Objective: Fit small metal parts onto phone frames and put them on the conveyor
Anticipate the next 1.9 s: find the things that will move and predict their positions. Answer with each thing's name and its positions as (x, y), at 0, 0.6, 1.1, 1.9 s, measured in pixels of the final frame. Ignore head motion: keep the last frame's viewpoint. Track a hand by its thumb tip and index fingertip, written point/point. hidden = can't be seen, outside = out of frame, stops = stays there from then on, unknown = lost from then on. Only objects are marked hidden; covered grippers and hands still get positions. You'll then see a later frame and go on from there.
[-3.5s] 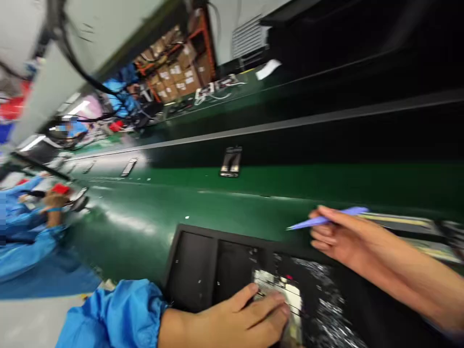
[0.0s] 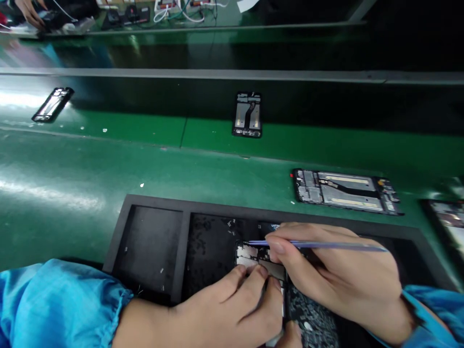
purple tweezers: (312, 245) (389, 206) (298, 216) (297, 212)
phone frame with black ribbon cable: (260, 298) (257, 298) (261, 308) (267, 317)
left hand: (268, 328)/(293, 318) (280, 347)/(301, 322) (262, 268)/(255, 245) (285, 269)/(257, 247)
right hand: (269, 234)/(273, 252) (292, 217)/(297, 216) (275, 223)/(287, 226) (277, 220)/(290, 218)

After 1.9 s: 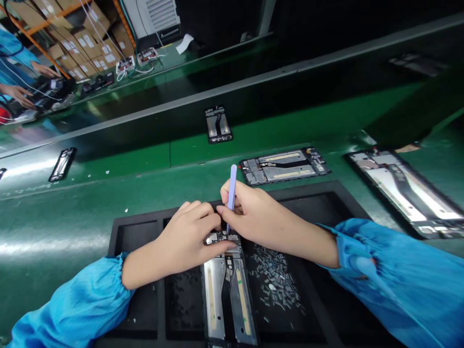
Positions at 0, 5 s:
purple tweezers: (231, 198) (223, 221)
phone frame with black ribbon cable: (228, 287) (212, 291)
left hand: (237, 245)/(217, 234) (215, 330)/(216, 332)
right hand: (222, 209)/(227, 205) (197, 234)/(199, 243)

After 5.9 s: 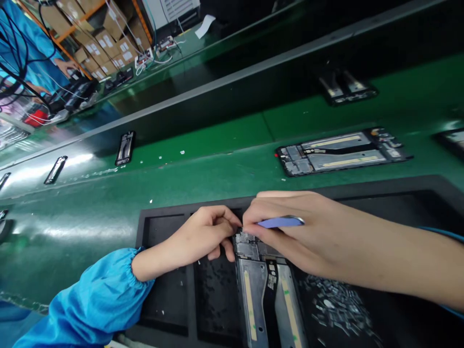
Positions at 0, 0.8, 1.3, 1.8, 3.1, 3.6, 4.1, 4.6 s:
purple tweezers: (272, 223) (278, 217) (286, 156) (301, 146) hidden hidden hidden (274, 203)
phone frame with black ribbon cable: (267, 290) (268, 290) (268, 290) (262, 290) hidden hidden (261, 103) (261, 103)
phone frame with black ribbon cable: (125, 148) (125, 148) (125, 148) (125, 148) (140, 143) (172, 192) (258, 325) (258, 293)
left hand: (238, 228)/(242, 230) (238, 236)/(239, 233) (244, 235)/(239, 233) (296, 343)/(244, 266) (159, 152)/(129, 144) unknown
right hand: (248, 223)/(256, 240) (253, 221)/(256, 235) (258, 153)/(266, 170) (281, 136)/(280, 158) unknown

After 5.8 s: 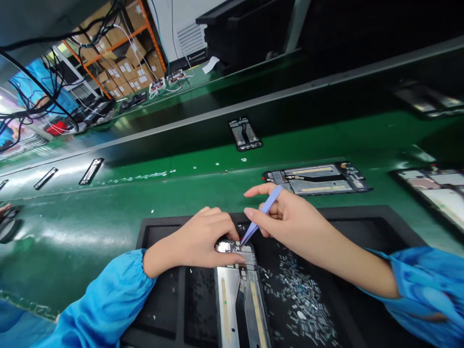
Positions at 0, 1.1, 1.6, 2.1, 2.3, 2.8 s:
purple tweezers: (261, 215) (301, 271) (285, 271) (278, 216) (223, 215) (227, 221)
phone frame with black ribbon cable: (240, 295) (236, 284) (242, 288) (246, 291) (249, 293) (257, 297)
left hand: (248, 265)/(235, 245) (239, 251)/(227, 261) unknown
right hand: (244, 210)/(245, 199) (284, 254)/(269, 255) (296, 265)/(267, 256) (246, 217)/(266, 240) (204, 213)/(230, 235) (206, 218)/(229, 239)

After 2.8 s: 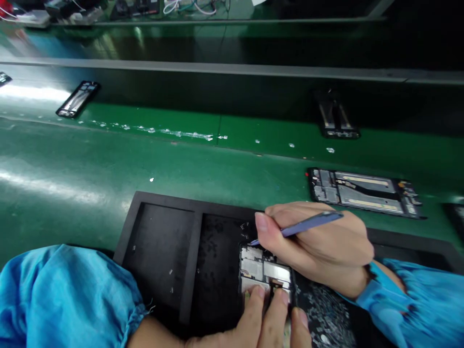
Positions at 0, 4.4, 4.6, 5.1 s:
purple tweezers: (296, 228) (312, 224) (311, 222) (305, 219)
phone frame with black ribbon cable: (267, 302) hidden (288, 299) (288, 293)
right hand: (253, 213)/(287, 253) (280, 222)/(303, 251) (281, 219)/(305, 253) (279, 213)/(293, 247)

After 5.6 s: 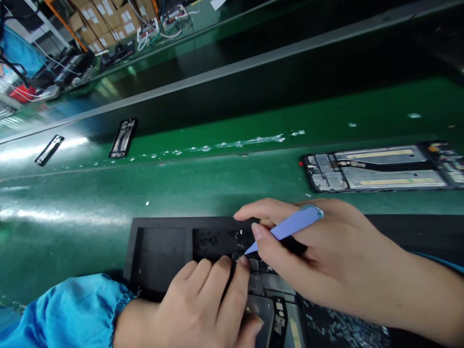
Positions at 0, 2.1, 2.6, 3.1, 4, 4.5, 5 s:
purple tweezers: (283, 230) hidden hidden hidden (320, 207) (377, 258) (367, 266)
phone frame with black ribbon cable: (268, 309) (213, 100) (238, 98) stops
phone frame with black ribbon cable: (123, 138) (123, 138) (137, 121) (145, 119) (295, 332) (285, 318) (289, 319)
left hand: (256, 313)/(245, 265) (228, 107)/(213, 98) (147, 127)/(134, 124) (158, 150)/(108, 120) outside outside unknown

